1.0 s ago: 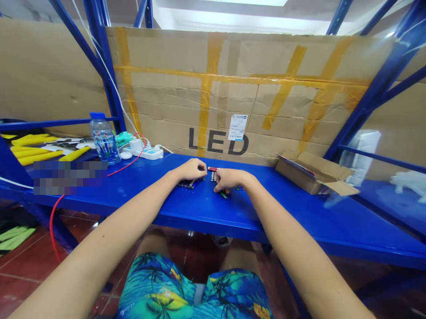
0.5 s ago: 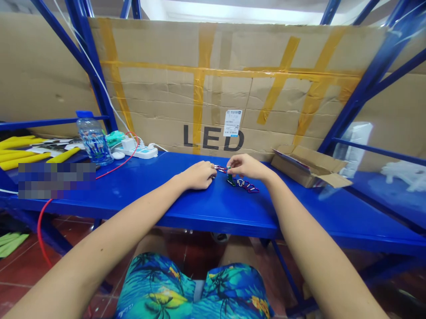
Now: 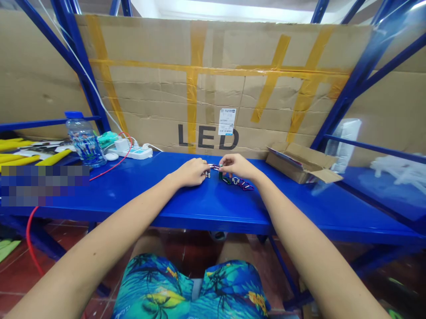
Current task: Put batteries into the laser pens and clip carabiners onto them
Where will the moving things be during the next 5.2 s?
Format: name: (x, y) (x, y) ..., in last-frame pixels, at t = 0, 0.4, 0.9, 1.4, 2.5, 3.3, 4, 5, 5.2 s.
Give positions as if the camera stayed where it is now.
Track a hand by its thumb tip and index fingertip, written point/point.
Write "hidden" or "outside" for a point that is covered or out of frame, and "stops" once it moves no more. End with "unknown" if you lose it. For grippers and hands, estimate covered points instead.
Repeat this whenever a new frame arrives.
left hand: (205, 173)/(206, 175) (204, 174)/(202, 176) (198, 177)/(203, 179) (197, 176)/(200, 179) (197, 180)/(196, 180) (215, 171)/(217, 172) (211, 174)/(216, 177) (211, 167)/(212, 169) (212, 168)/(212, 170)
right hand: (219, 171)/(220, 167) (219, 171)/(220, 168) (216, 175)/(217, 170) (216, 176)/(217, 171) (215, 178)/(216, 174) (216, 177)/(215, 175) (218, 179)/(216, 175) (212, 171)/(213, 172) (210, 173)/(212, 173)

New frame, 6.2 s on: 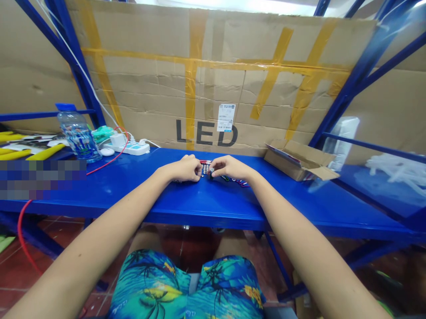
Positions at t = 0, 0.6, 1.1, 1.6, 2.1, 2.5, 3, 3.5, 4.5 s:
green laser pen: (210, 175) (212, 176) (211, 175) (210, 175) (212, 175) (211, 173) (209, 169) (198, 154) (203, 154)
left hand: (197, 178)/(198, 178) (210, 167)/(212, 168) (202, 172)/(203, 175) (202, 175)/(201, 180) (204, 172)/(204, 172) (211, 166)/(216, 167) (210, 161)/(209, 161) (197, 146)/(196, 148) (203, 157)/(203, 155)
right hand: (212, 177)/(210, 172) (212, 174)/(211, 171) (214, 176)/(211, 171) (213, 176)/(211, 172) (213, 175)/(211, 170) (213, 174)/(211, 170) (207, 167)/(206, 166) (195, 159)/(197, 161) (212, 154)/(213, 155)

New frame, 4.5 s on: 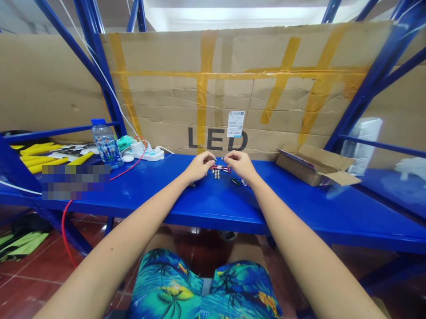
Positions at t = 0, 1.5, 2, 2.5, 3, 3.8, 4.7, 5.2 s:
green laser pen: (214, 159) (218, 166) (217, 168) (218, 166) (216, 169) stops
left hand: (215, 162)/(215, 161) (220, 168)/(219, 169) (218, 168)/(217, 168) (219, 165)/(219, 167) (219, 170)/(218, 172) stops
right hand: (224, 159)/(224, 161) (222, 168)/(224, 172) (222, 168)/(224, 174) (222, 167)/(224, 170) (223, 170)/(225, 173) stops

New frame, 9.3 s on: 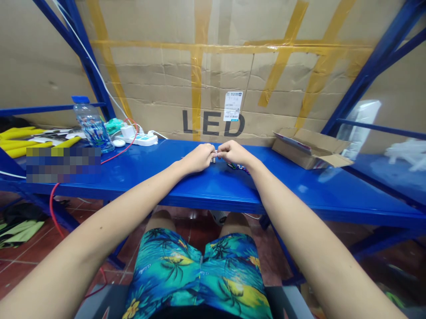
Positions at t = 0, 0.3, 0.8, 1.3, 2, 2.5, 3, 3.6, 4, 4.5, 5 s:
small metal carabiner: hidden hidden hidden hidden hidden hidden (229, 165) (223, 157) (221, 154) (220, 153) (218, 151)
right hand: (218, 156)/(223, 158) (216, 156)/(223, 158) (218, 155)/(222, 157) (218, 155)/(222, 157) (216, 154)/(221, 157) (217, 150)/(220, 151) (228, 166)/(231, 163) (222, 154)/(223, 156) (218, 152)/(221, 153) (218, 152)/(218, 152) (218, 149)/(223, 149)

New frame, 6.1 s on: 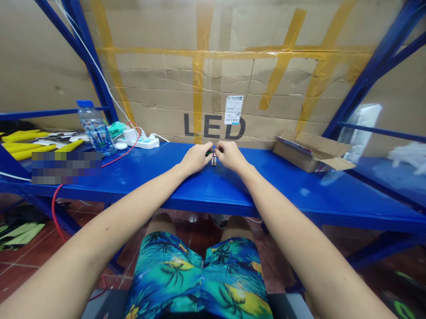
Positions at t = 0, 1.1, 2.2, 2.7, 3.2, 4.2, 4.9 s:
small metal carabiner: (215, 152) (216, 153) (217, 159) stops
left hand: (212, 154)/(211, 155) (215, 147)/(213, 149) (205, 129)/(212, 143) (194, 125)/(210, 142) stops
right hand: (217, 150)/(214, 154) (217, 154)/(216, 157) (216, 157)/(217, 160) stops

